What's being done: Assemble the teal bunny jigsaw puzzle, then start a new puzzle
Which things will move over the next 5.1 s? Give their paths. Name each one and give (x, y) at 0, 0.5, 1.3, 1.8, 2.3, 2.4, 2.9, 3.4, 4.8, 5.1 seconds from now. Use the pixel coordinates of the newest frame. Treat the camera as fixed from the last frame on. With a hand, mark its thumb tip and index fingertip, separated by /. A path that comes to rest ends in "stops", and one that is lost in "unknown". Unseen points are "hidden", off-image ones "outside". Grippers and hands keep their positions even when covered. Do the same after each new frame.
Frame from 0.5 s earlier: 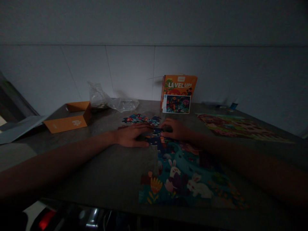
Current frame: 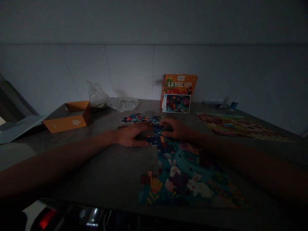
dark blue puzzle piece: (157, 128) (157, 126) (157, 126) (157, 126) (152, 130) (152, 130) (150, 131) hidden hidden hidden
left hand: (148, 146)/(156, 131) (148, 146)/(157, 130) (147, 145)/(157, 129) (149, 140)/(156, 128) (148, 134)/(151, 132) (148, 135)/(150, 132) (146, 134)/(147, 133) unknown
right hand: (162, 134)/(160, 127) (164, 127)/(160, 125) (162, 126)/(158, 123) (162, 126)/(157, 124) (161, 131)/(155, 129) (161, 132)/(155, 129) (161, 132)/(158, 132) (161, 132)/(159, 133) (161, 131)/(158, 131) (159, 131)/(154, 126)

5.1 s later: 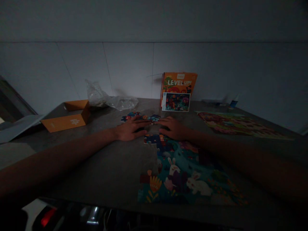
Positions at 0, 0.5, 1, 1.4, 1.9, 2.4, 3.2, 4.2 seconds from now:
left hand: (147, 132)/(153, 125) (147, 133)/(152, 126) (147, 132)/(152, 128) (146, 132)/(153, 124) (147, 132)/(153, 127) (146, 132)/(152, 125) (141, 122)/(143, 116) (146, 132)/(151, 131)

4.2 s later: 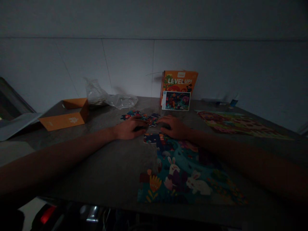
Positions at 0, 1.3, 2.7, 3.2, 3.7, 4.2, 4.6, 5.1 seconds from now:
orange fox puzzle piece: hidden hidden (152, 125) (151, 130) (150, 129) (150, 132) (150, 131) (146, 128)
teal and orange puzzle piece: hidden hidden (153, 120) (154, 122) (156, 124) (158, 125) (157, 126) (161, 120)
left hand: (146, 131)/(151, 130) (137, 121)/(133, 120) (139, 116)/(142, 113) (149, 129)/(147, 129) (146, 127)/(146, 128) (148, 130)/(152, 122) (147, 132)/(154, 122) (142, 124)/(150, 123)
right hand: (161, 129)/(155, 125) (161, 127)/(158, 128) (161, 128)/(158, 128) (156, 132)/(155, 127) (161, 127)/(154, 124) (162, 125)/(164, 129) (161, 125)/(163, 130) (166, 118)/(164, 121)

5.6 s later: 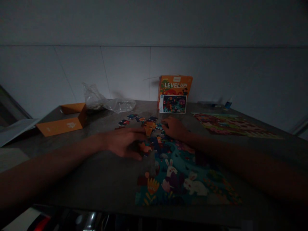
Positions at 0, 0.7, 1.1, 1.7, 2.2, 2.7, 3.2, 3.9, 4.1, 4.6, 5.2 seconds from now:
orange fox puzzle piece: (145, 148) (147, 156) (147, 153) (147, 153) (142, 157) (147, 168) (144, 162) (149, 168) (149, 167) (148, 168) (148, 169)
left hand: (142, 158)/(149, 144) (144, 163)/(143, 151) (148, 158)/(149, 144) (148, 162)/(148, 148) (143, 162)/(142, 149) (150, 164)/(155, 163) (149, 154)/(157, 166) (147, 175)/(152, 161) (149, 172)/(156, 161) (150, 169)/(157, 162) (149, 164)/(157, 169)

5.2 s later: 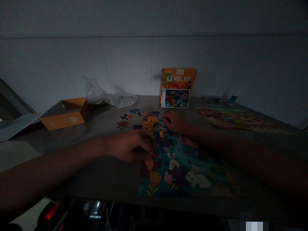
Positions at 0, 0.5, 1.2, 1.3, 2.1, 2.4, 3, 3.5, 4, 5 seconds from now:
reddish-brown puzzle piece: (122, 124) (122, 124) (122, 124) (122, 124) (120, 124) (120, 127) (133, 117) (153, 138) (153, 148) (149, 147)
left hand: (151, 158)/(159, 162) (137, 123)/(140, 121) (126, 117)/(125, 115) (128, 117)/(122, 120) (129, 122)/(122, 122) (126, 130)/(116, 130) (135, 118)/(138, 119) (150, 136)/(151, 134) (149, 138)/(143, 143) (147, 144)/(150, 143)
right hand: (165, 120)/(163, 120) (164, 120)/(163, 121) (164, 121)/(163, 121) (164, 120)/(163, 121) (164, 121)/(163, 121) (164, 120)/(163, 121) (164, 119)/(164, 119) (159, 130)/(155, 129) (160, 129)/(158, 130) (159, 129)/(158, 129)

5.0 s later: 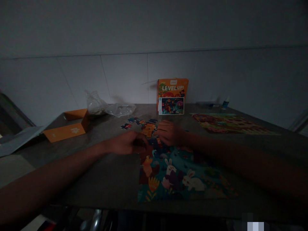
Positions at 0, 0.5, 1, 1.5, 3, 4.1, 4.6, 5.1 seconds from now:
reddish-brown puzzle piece: (146, 151) (147, 150) (146, 149) (135, 141) (133, 168) (145, 148) (147, 146) (149, 143)
left hand: (146, 150)/(148, 149) (147, 153)/(150, 149) (148, 159)/(148, 145) (137, 139)/(138, 136) (140, 166)/(139, 161) (148, 147)/(144, 146) (148, 144)/(144, 146) (148, 144)/(146, 141)

